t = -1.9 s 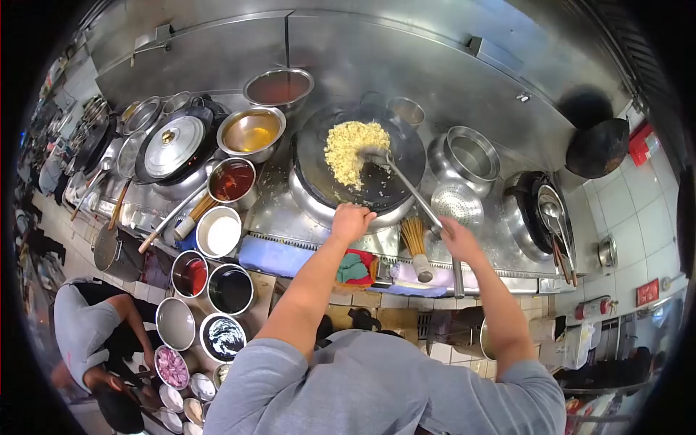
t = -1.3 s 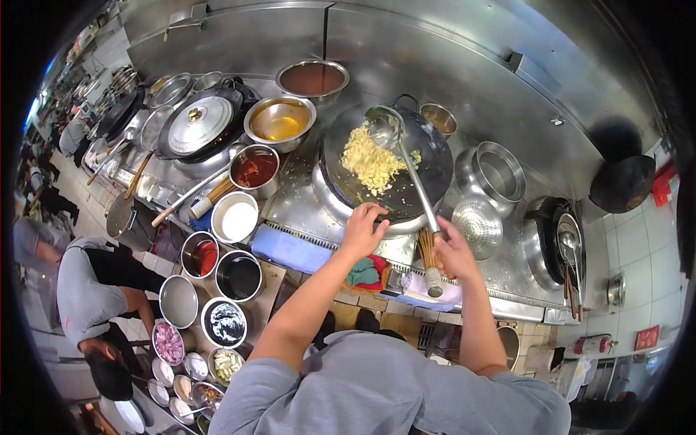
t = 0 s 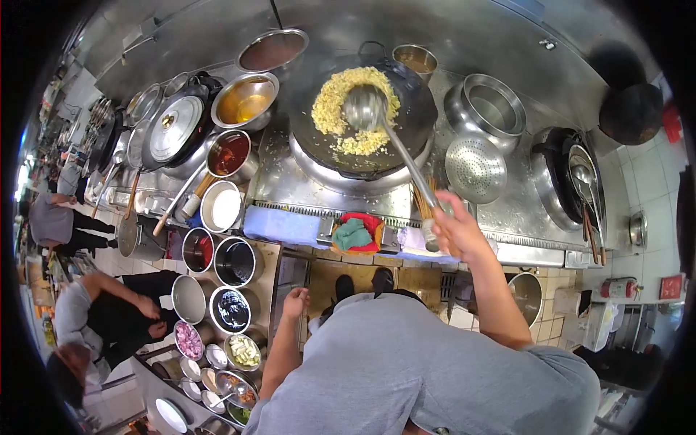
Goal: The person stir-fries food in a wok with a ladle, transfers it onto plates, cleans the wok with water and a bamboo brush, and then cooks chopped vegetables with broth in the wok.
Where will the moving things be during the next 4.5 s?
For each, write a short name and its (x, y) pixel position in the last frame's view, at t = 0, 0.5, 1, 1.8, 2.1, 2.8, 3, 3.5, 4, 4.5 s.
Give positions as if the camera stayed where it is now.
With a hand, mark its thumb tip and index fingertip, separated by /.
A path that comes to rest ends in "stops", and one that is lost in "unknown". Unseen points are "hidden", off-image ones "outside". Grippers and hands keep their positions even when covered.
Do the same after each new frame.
black wok: (362, 115) (362, 115) (362, 115) (362, 121) (347, 138) (359, 125) (354, 137) (357, 120) (361, 114) (364, 117)
long steel ladle with wooden grip: (403, 154) (387, 167) (416, 134) (374, 168) (444, 238) (416, 211) (431, 237) (411, 205) (403, 126) (372, 146)
egg fried rice: (348, 104) (364, 103) (346, 108) (357, 120) (344, 132) (346, 121) (323, 156) (333, 114) (342, 103) (332, 121)
left hand: (305, 289)/(307, 291) (317, 290)/(318, 291) (367, 189)/(363, 183) (369, 183)/(365, 180) (379, 217)/(375, 217) (378, 201)/(370, 205) (385, 209)/(372, 215) (371, 184)/(363, 189) (365, 179)/(359, 180) (347, 183)/(344, 172)
right hand: (436, 210)/(435, 195) (420, 197)/(412, 194) (433, 178)/(437, 163) (417, 224)/(417, 198) (513, 333)/(510, 294) (472, 284)/(469, 253) (515, 318)/(506, 285) (457, 276)/(457, 251) (412, 173)/(418, 155) (397, 181)/(395, 178)

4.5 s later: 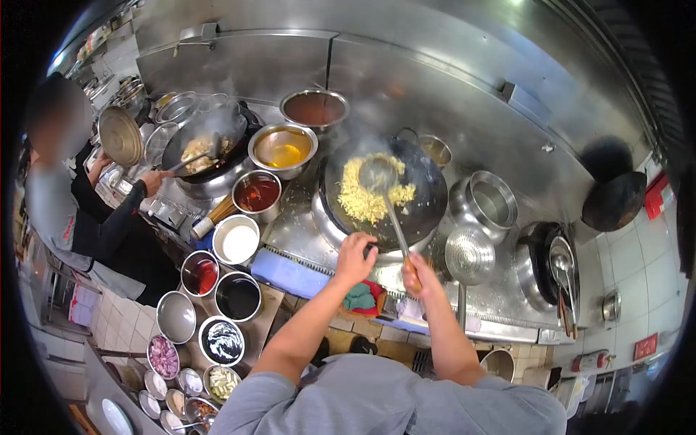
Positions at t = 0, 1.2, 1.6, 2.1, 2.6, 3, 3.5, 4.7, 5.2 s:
black wok: (385, 195) (385, 195) (387, 190) (389, 199) (389, 222) (385, 217) (392, 196) (403, 200) (397, 196)
long steel ladle with wooden grip: (395, 223) (423, 224) (420, 255) (417, 237) (456, 304) (424, 229) (418, 247) (377, 219) (403, 220)
green cloth: (360, 297) (360, 297) (360, 297) (360, 297) (363, 298) (366, 299) (369, 300) (359, 242) (364, 243)
egg fried rice: (368, 194) (394, 202) (389, 206) (381, 197) (384, 213) (393, 166) (388, 187) (410, 198) (404, 201)
left hand: (374, 250)/(373, 240) (381, 254)/(379, 247) (392, 250)/(387, 252) (397, 273)/(389, 273) (409, 294)/(397, 294) (402, 284)/(392, 286) (376, 308)/(372, 280) (365, 229)/(366, 236) (374, 236)/(375, 239)
right hand: (411, 256)/(408, 253) (447, 274)/(447, 253) (455, 324)/(456, 295) (450, 294)/(449, 272) (520, 358)/(510, 334) (449, 295)/(449, 275) (441, 306)/(444, 289) (404, 263)/(405, 247) (420, 257)/(422, 245)

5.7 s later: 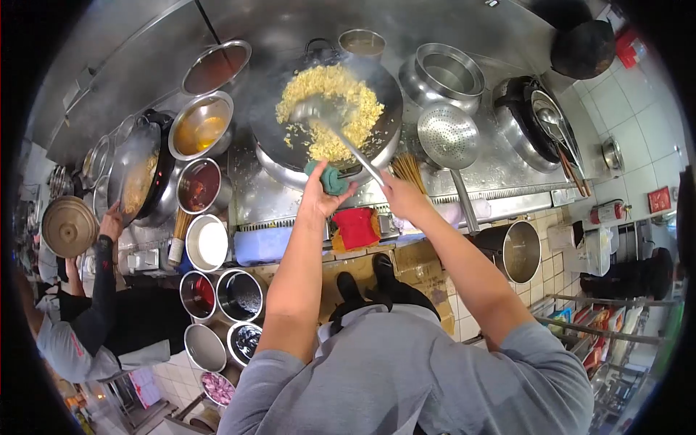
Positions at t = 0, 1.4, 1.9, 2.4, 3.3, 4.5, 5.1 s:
black wok: (325, 112) (330, 124) (343, 131) (341, 139) (354, 135) (434, 209) (516, 376)
long steel ladle with wooden grip: (350, 148) (393, 160) (414, 145) (401, 186) (360, 178) (422, 251) (491, 405)
green cloth: (328, 178) (350, 189) (354, 212) (350, 205) (328, 219) (353, 271) (462, 355)
egg fried rice: (332, 107) (328, 138) (328, 105) (351, 160) (348, 135) (452, 227) (527, 406)
left hand: (329, 165)/(339, 170) (354, 180)/(360, 182) (364, 210)/(357, 205) (353, 192)/(357, 195) (340, 210)/(340, 211) (370, 267)/(370, 268) (469, 360)/(465, 363)
right hand: (384, 187)/(383, 172) (456, 210)/(439, 182) (424, 210)/(428, 189) (434, 217)/(418, 221) (426, 271)/(416, 257) (441, 300)/(439, 303) outside/(478, 429)

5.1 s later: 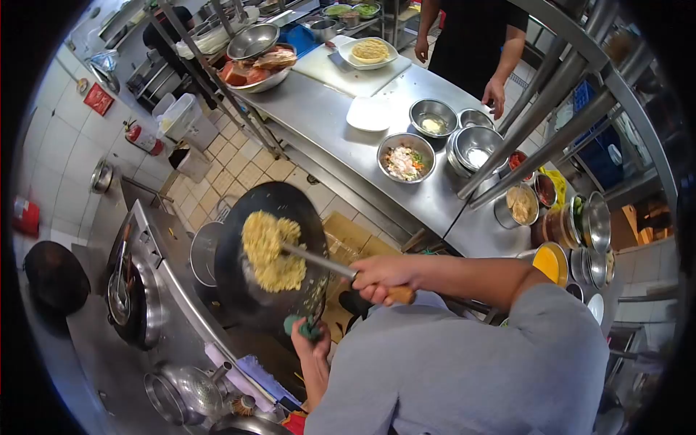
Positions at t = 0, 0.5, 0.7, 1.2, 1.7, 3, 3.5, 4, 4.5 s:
black wok: (272, 261) (294, 201) (288, 218) (266, 228) (290, 237) (292, 242) (297, 258) (302, 267) (306, 264)
long steel ladle with wooden grip: (321, 261) (387, 134) (392, 149) (327, 219) (338, 222) (345, 247) (398, 143) (406, 142) (409, 145)
green cloth: (303, 327) (301, 274) (292, 288) (276, 277) (300, 278) (294, 298) (296, 308) (300, 315) (300, 309)
egg fried rice: (273, 252) (303, 202) (298, 219) (284, 225) (308, 250) (309, 202) (368, 95) (373, 108) (371, 112)
left hand: (301, 318)/(308, 319) (302, 264)/(306, 267) (296, 280)/(298, 283) (277, 264)/(281, 265) (297, 268)/(301, 272) (298, 289)/(301, 292) (299, 300)/(303, 303) (303, 304)/(307, 307) (305, 299)/(308, 303)
right hand: (357, 288)/(349, 284) (414, 182)/(407, 170) (403, 190)/(409, 173) (351, 274)/(357, 279) (375, 279)/(382, 267) (373, 276)/(374, 279) (423, 181)/(419, 174) (425, 176)/(427, 164) (426, 182)/(429, 167)

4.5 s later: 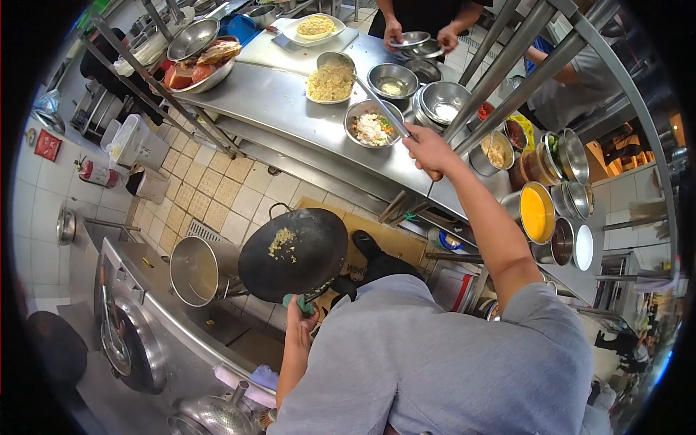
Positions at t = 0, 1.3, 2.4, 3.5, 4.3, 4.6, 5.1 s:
black wok: (294, 256) (299, 255) (282, 236) (268, 230) (270, 234) (289, 259) (284, 239)
long steel ladle with wooden grip: (381, 107) (376, 103) (361, 109) (292, 215) (326, 241) (340, 218) (325, 244)
green cloth: (299, 304) (303, 301) (295, 283) (306, 281) (289, 271) (314, 305) (330, 298)
left hand: (302, 293)/(306, 296) (306, 289)/(309, 292) (295, 272)/(298, 274) (306, 272)/(311, 272) (285, 260)/(292, 262) (310, 293)/(316, 295) (334, 294)/(330, 290)
right hand: (405, 141)/(403, 127) (403, 147)/(404, 127) (396, 165)/(395, 140) (323, 240)/(321, 224) (389, 269)/(397, 261) (401, 255)/(405, 244) (356, 258)/(350, 253)

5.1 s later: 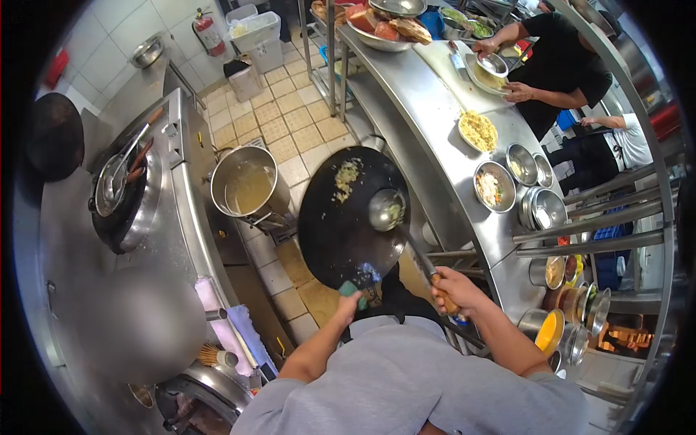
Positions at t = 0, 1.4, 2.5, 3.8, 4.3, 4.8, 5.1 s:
black wok: (352, 217) (347, 248) (351, 255) hidden (202, 432) stops
long steel ladle with wooden grip: (416, 252) (510, 196) (531, 187) hidden (129, 402) (132, 401) (125, 397)
green cloth: (353, 294) (334, 290) (343, 298) hidden outside (344, 394) hidden
left hand: (360, 292)/(357, 287) (339, 277)/(343, 284) (349, 286)/(351, 292) unknown
right hand: (435, 281)/(430, 273) (503, 254)/(497, 245) (524, 233)/(526, 221) unknown

